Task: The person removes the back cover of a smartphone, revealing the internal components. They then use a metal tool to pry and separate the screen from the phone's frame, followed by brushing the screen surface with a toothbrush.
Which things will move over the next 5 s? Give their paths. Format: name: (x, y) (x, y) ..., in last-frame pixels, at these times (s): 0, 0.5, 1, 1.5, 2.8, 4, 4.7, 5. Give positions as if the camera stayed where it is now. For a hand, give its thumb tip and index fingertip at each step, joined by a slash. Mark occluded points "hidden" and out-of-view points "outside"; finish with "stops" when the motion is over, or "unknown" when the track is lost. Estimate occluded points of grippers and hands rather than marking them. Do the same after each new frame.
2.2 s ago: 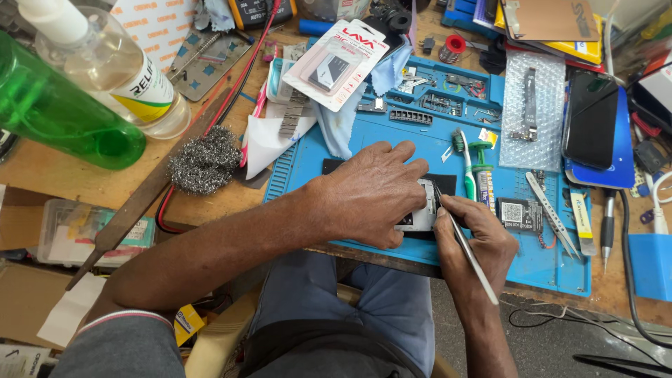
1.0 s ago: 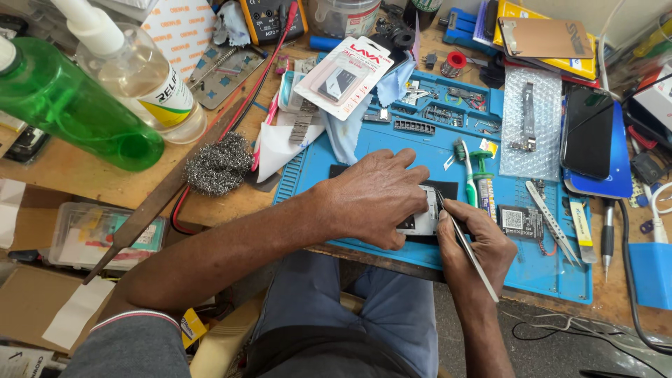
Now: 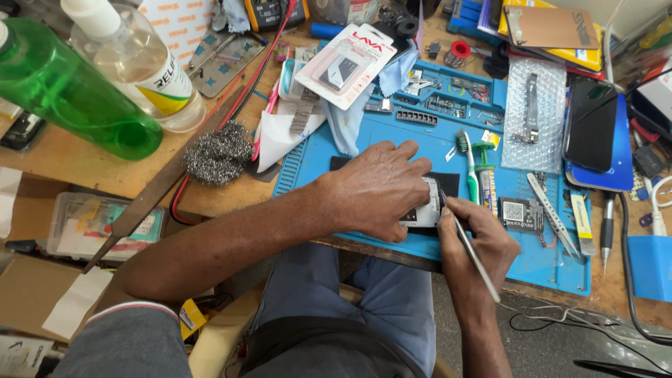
metal tweezers: (470, 250) (471, 246) (471, 248) (472, 246) (474, 247) (470, 240) (479, 240) (488, 241)
left hand: (393, 225)/(401, 202) (392, 228)/(401, 201) (394, 226)/(401, 202) (395, 228)/(403, 203) (395, 227)/(404, 201) (398, 230)/(408, 204) (402, 251)/(413, 205) (405, 242)/(406, 204)

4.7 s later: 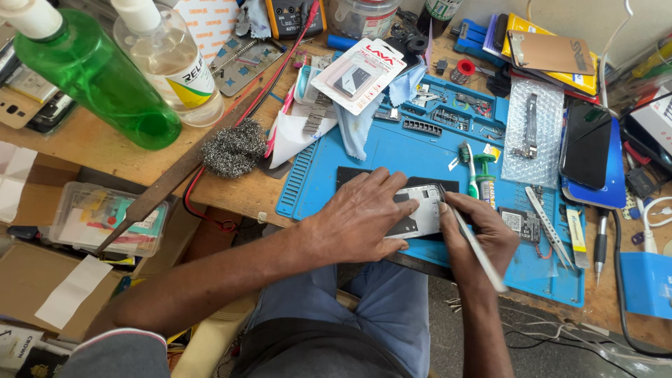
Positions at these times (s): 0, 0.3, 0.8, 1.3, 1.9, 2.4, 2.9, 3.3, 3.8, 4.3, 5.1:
opened smartphone frame: (414, 214) (418, 210) (419, 204) (418, 204) (417, 206) (409, 207) (392, 208) (379, 212) (370, 212) (373, 213) (367, 211)
metal tweezers: (474, 242) (482, 242) (484, 226) (477, 224) (478, 219) (471, 223) (490, 214) (470, 214) (436, 219) (441, 224) (434, 212)
left hand: (401, 248)/(413, 205) (403, 240)/(406, 204) (403, 235)/(407, 200) (405, 235)/(407, 199) (404, 237)/(405, 203) (402, 239)/(406, 202) (376, 250)/(373, 199) (362, 248)/(346, 176) (362, 249)/(344, 180) (356, 249)/(334, 179) (355, 248)/(335, 181)
right hand: (447, 208)/(452, 193) (449, 209)/(454, 195) (446, 197)/(451, 185) (440, 193)/(443, 184) (439, 192)/(442, 183) (435, 193)/(437, 186) (445, 187)/(448, 183) (406, 188)/(409, 184) (390, 198)/(392, 195) (392, 195)/(396, 193) (381, 189)/(387, 189)

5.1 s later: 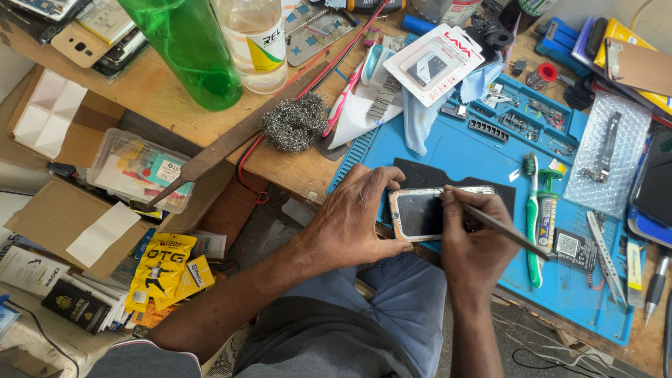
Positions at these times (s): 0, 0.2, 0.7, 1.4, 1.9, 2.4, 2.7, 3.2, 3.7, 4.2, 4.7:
opened smartphone frame: (428, 214) (427, 215) (433, 215) (459, 211) (453, 209) (450, 203) (450, 204) (448, 202) (450, 204) (458, 200) (452, 204)
metal tweezers: (499, 227) (509, 216) (511, 194) (454, 225) (438, 238) (463, 243) (465, 239) (473, 242) (455, 241) (471, 224) (486, 223)
right hand: (443, 193)/(449, 194) (445, 191)/(451, 191) (454, 187)/(465, 183) (430, 191)/(433, 187) (424, 198)/(426, 196) (420, 202)/(426, 195) (415, 203)/(420, 199) (421, 199)/(427, 195) (405, 205)/(411, 197) (411, 204)/(415, 194) (423, 208)/(426, 198)

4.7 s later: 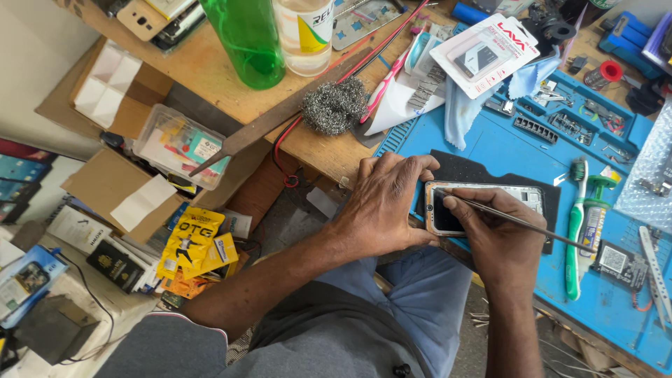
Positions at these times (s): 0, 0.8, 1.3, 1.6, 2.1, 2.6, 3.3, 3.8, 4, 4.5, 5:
opened smartphone frame: (483, 197) (498, 199) (502, 201) (502, 205) (499, 203) (506, 202) (448, 205) (445, 207) (444, 208) (446, 208) (461, 211)
metal tweezers: (517, 222) (513, 225) (511, 227) (507, 236) (513, 251) (509, 241) (511, 204) (527, 191) (522, 189) (527, 196) (560, 207)
left hand: (437, 245)/(435, 165) (439, 246)/(439, 167) (439, 246)/(439, 168) (439, 244)/(436, 170) (440, 244)/(438, 171) (440, 243)/(437, 169) (441, 243)/(434, 171) (439, 245)/(430, 172) (440, 246)/(430, 171) (440, 243)/(431, 172) (437, 245)/(442, 178)
right hand: (451, 201)/(455, 191) (444, 200)/(448, 191) (445, 197)/(449, 188) (449, 197)/(453, 192) (464, 203)/(471, 193) (451, 200)/(458, 190) (455, 188)/(461, 182) (457, 186)/(464, 182) (457, 187)/(463, 183) (468, 185)/(476, 183) (506, 186)/(511, 182)

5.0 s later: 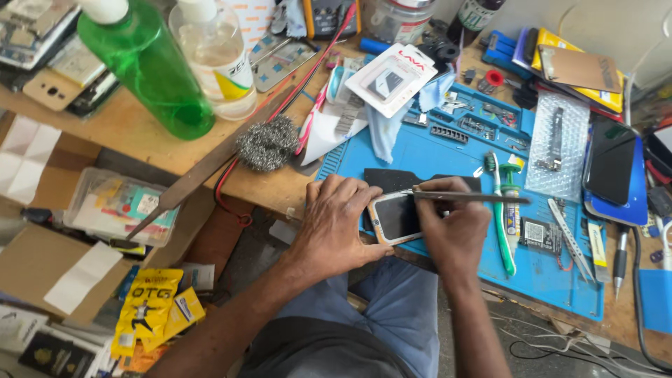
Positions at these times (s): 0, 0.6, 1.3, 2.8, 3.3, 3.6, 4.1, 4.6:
opened smartphone frame: (401, 216) (426, 214) (442, 217) (443, 216) (447, 218) (449, 219) (453, 220) (455, 221)
metal tweezers: (470, 197) (584, 233) (588, 243) stops
green and white toothbrush: (500, 215) (500, 215) (529, 228) (436, 225) (513, 219) (470, 226) (522, 227) (515, 236)
left hand: (388, 252)/(378, 191) (382, 248)/(385, 178) (396, 264)/(385, 168) (399, 254)/(384, 162) (401, 255)/(392, 169) (405, 254)/(406, 176) (406, 261)/(407, 192) (409, 255)/(411, 192)
right hand: (434, 187)/(438, 183) (576, 263)/(599, 241) (550, 277)/(554, 255) (484, 248)/(481, 223) (512, 257)/(503, 227) (514, 272)/(505, 242) (542, 282)/(540, 252) (547, 291)/(539, 254)

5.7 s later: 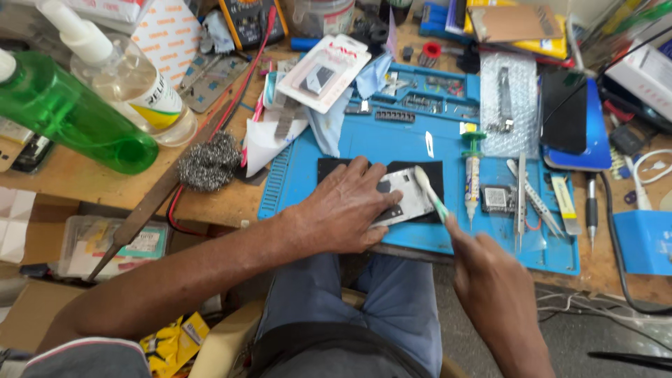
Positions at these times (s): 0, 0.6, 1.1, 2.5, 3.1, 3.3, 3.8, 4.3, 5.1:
opened smartphone frame: (399, 197) (399, 197) (400, 200) (412, 193) stops
metal tweezers: (521, 200) (521, 200) (521, 200) (530, 226) (486, 214) (481, 213) (484, 214) (485, 215) (488, 219)
green and white toothbrush: (440, 207) (440, 202) (462, 234) (556, 181) stops
left hand: (379, 231)/(396, 195) (375, 231)/(394, 196) (375, 232)/(392, 202) (385, 218)/(406, 184) (384, 209)/(396, 181) (384, 210)/(394, 182) stops
right hand: (463, 261)/(456, 225) (465, 257)/(458, 224) (482, 276)/(472, 237) (476, 203)/(487, 189) (444, 188)/(451, 172) stops

